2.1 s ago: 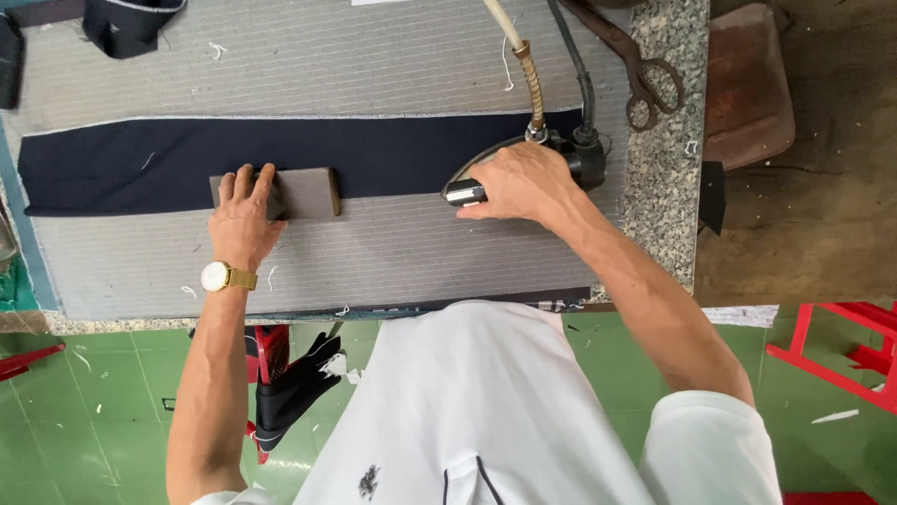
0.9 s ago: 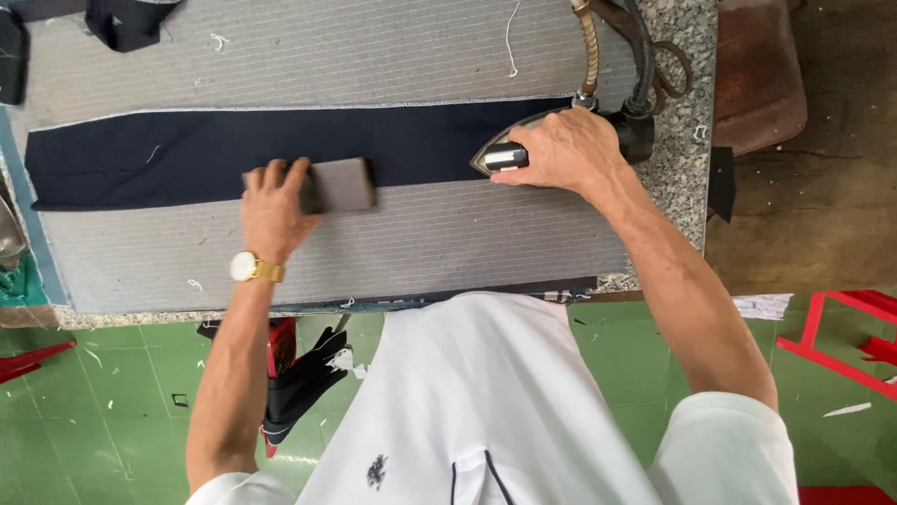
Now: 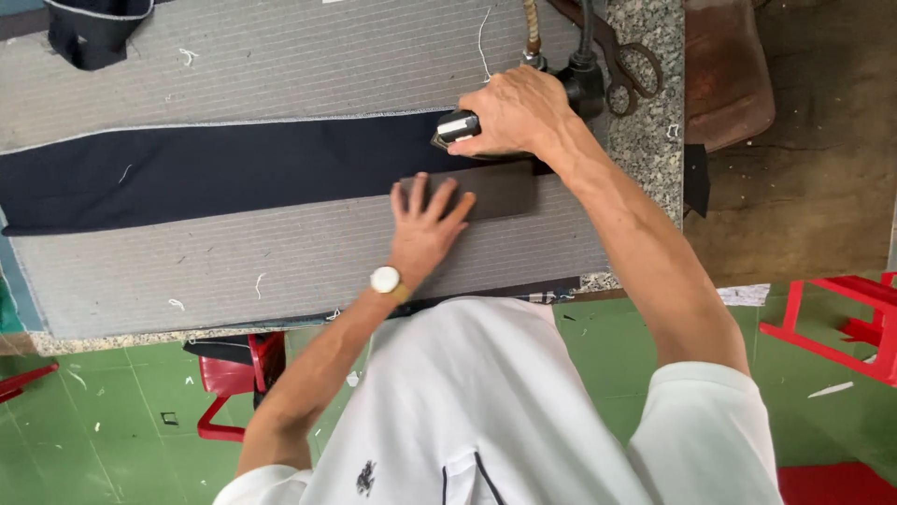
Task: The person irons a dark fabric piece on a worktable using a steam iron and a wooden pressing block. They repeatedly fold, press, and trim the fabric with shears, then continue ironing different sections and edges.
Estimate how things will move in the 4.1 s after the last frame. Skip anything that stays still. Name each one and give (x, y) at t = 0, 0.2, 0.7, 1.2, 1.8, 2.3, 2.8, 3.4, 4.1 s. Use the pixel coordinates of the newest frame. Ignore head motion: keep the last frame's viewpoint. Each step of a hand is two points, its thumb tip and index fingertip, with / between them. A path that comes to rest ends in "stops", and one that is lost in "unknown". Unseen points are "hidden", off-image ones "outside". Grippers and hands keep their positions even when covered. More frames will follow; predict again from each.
steam iron: (516, 119) (503, 112) (450, 127) (153, 176) (125, 165) (356, 129) (452, 108) (685, 105) (750, 65)
wooden pressing block: (471, 192) (510, 184) (498, 187) (498, 187) (498, 187) (498, 187) (498, 187) (498, 187) (524, 181)
left hand: (463, 221)/(469, 196) (504, 207)/(512, 183) (263, 268)/(244, 255) (260, 279)/(239, 265) (241, 278)/(223, 266) (252, 275)/(227, 262) (259, 276)/(232, 264) (367, 249)/(353, 229) (509, 218)/(505, 171)
right hand: (451, 149)/(479, 122) (443, 142)/(473, 114) (422, 147)/(448, 114) (128, 207)/(158, 173) (87, 198)/(127, 171) (323, 165)/(351, 147) (409, 126)/(436, 109) (642, 74)/(697, 87) (744, 3)/(782, 30)

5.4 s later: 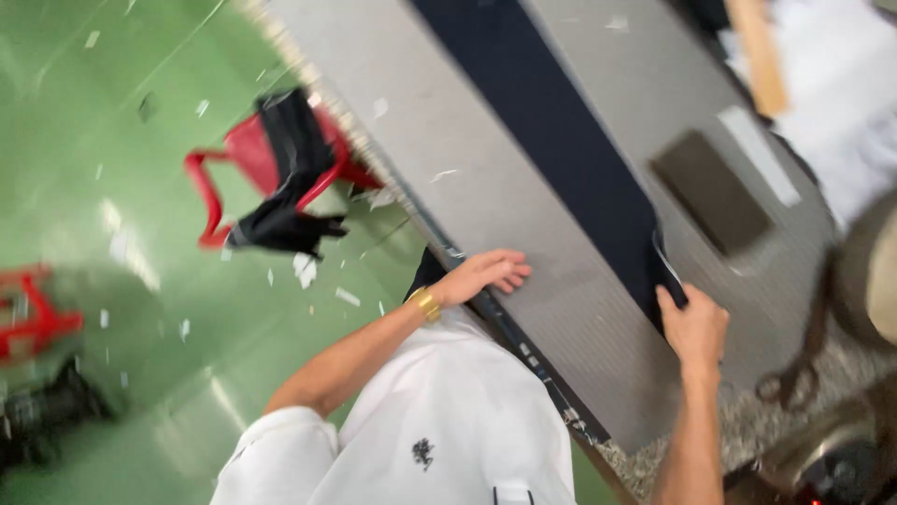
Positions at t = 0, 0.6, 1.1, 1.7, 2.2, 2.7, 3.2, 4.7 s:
long folded navy fabric piece: (554, 133) (430, 183) (354, 174) (300, 144) stops
wide dark fabric panel with white stitched edges: (287, 182) (287, 182) (287, 182) (270, 213) (253, 217) (95, 95) (588, 249) (707, 63)
left hand: (512, 264)/(525, 258) (263, 46)/(314, 33) (248, 88)/(245, 94) (259, 239)/(261, 262) (228, 248)/(235, 254) (41, 106)/(45, 94) (505, 182)/(518, 146) unknown
right hand: (655, 288)/(679, 294) (524, 374)/(557, 372) (408, 294)/(423, 308) (391, 278)/(403, 274) (369, 272)/(382, 270) (156, 232)/(195, 140) (684, 312)/(735, 295) (834, 347)/(809, 321)

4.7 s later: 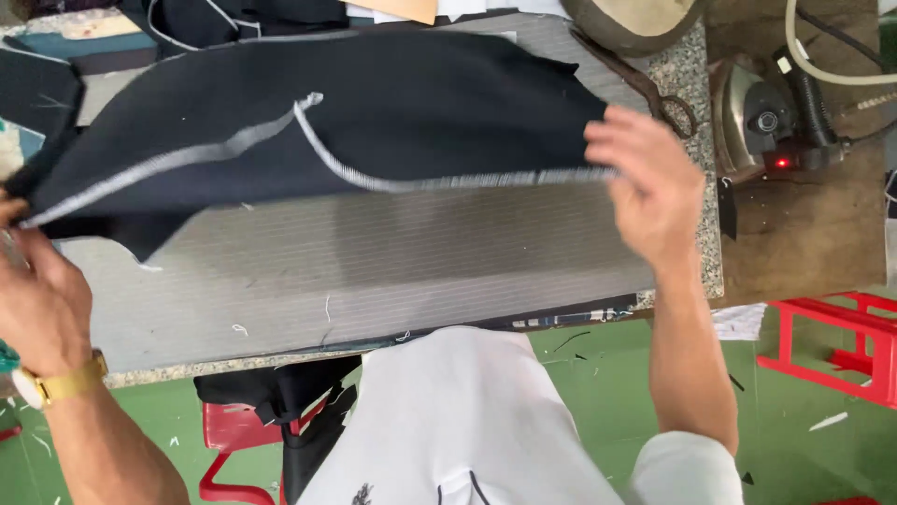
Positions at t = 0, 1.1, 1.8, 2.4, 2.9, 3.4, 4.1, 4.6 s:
wide dark fabric panel with white stitched edges: (329, 126) (317, 222) (323, 226) (323, 226) (323, 226) (330, 223) (353, 231) (351, 224)
large metal shears: (645, 87) (645, 87) (635, 85) (626, 194) (564, 209) (565, 206) (440, 314) (444, 306)
right hand: (613, 160)/(586, 156) (452, 161)/(459, 116) (657, 136)/(653, 114) (632, 219)/(623, 220) (569, 228)/(565, 232) (582, 228)/(568, 241) (475, 324)/(471, 329) (477, 323)/(467, 311)

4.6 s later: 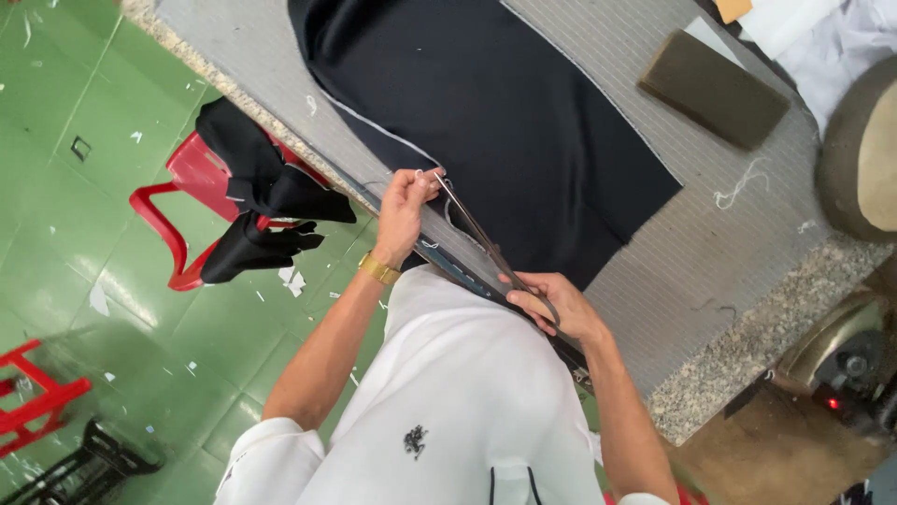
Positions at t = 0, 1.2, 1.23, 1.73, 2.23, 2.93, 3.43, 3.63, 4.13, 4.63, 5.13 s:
steam iron: (848, 358) (848, 358) (848, 358) (848, 358) (818, 352) (801, 410) (694, 345) (647, 291) (612, 247) (636, 272) (600, 232)
wide dark fabric panel with white stitched edges: (484, 119) (473, 106) (473, 106) (459, 94) (436, 97) (430, 114) (434, 95) (428, 83) stops
large metal shears: (498, 260) (804, 246) stops
left hand: (422, 177)/(425, 178) (375, 210)/(350, 201) (388, 199)/(370, 187) (458, 149)/(440, 109) (433, 134)/(419, 86) (565, 247)/(610, 197) (565, 255)/(618, 190) (562, 255)/(617, 188) (532, 196)/(562, 120) (543, 225)/(592, 162) (572, 142)/(605, 77)
right hand: (511, 297)/(505, 279) (739, 202)/(760, 194) (733, 197)/(750, 192) (778, 360)/(794, 345) (845, 358)/(857, 374) (842, 390)/(843, 418) (693, 320)/(716, 310) (639, 260)/(658, 262) (588, 224)/(607, 224) (613, 248)/(634, 248) (562, 208)/(588, 203)

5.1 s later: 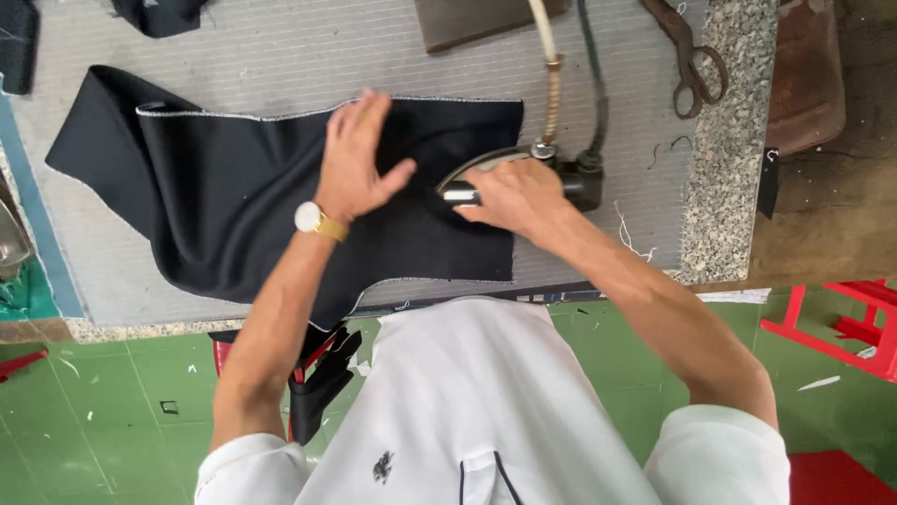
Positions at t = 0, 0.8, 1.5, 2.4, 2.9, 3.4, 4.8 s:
steam iron: (519, 184) (557, 188) (664, 227) (619, 191) (543, 186) (531, 183) (626, 215)
wooden pressing block: (488, 20) (462, 25) (482, 191) (472, 274) (465, 276) (470, 275) (482, 194)
left hand: (417, 163)/(392, 96) (452, 81)/(422, 23) (447, 222)/(457, 161) (457, 261)/(443, 212) (458, 226)/(434, 165) (456, 299)/(465, 245) (458, 224)/(470, 164)
right hand: (459, 214)/(477, 188) (501, 205)/(524, 187) (621, 219)/(644, 217) (572, 179)/(598, 161) (496, 206)/(513, 188) (481, 204)/(502, 189) (587, 217)/(612, 215)

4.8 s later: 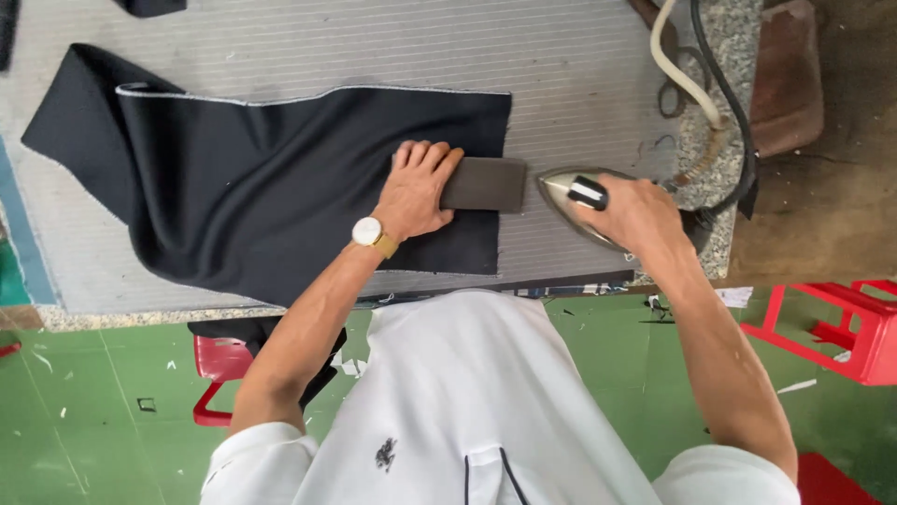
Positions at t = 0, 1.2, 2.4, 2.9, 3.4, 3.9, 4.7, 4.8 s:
steam iron: (610, 208) (818, 98) (826, 101) stops
wooden pressing block: (468, 184) (476, 178) (155, 12) stops
wide dark fabric panel with white stitched edges: (280, 180) (280, 180) (300, 205) (293, 204) (288, 168) (303, 164) (234, 74) (222, 52)
left hand: (444, 214)/(458, 154) (447, 211)/(457, 153) (241, 159)/(249, 148) (172, 150)/(172, 139) (246, 124)/(226, 82) (301, 87)/(297, 33) outside outside
right hand: (572, 208)/(596, 208) (846, 37)/outside (469, 131)/(470, 120) (473, 101)/(470, 81) (500, 114)/(514, 82) (458, 86)/(459, 59) outside (534, 19)/(512, 2)

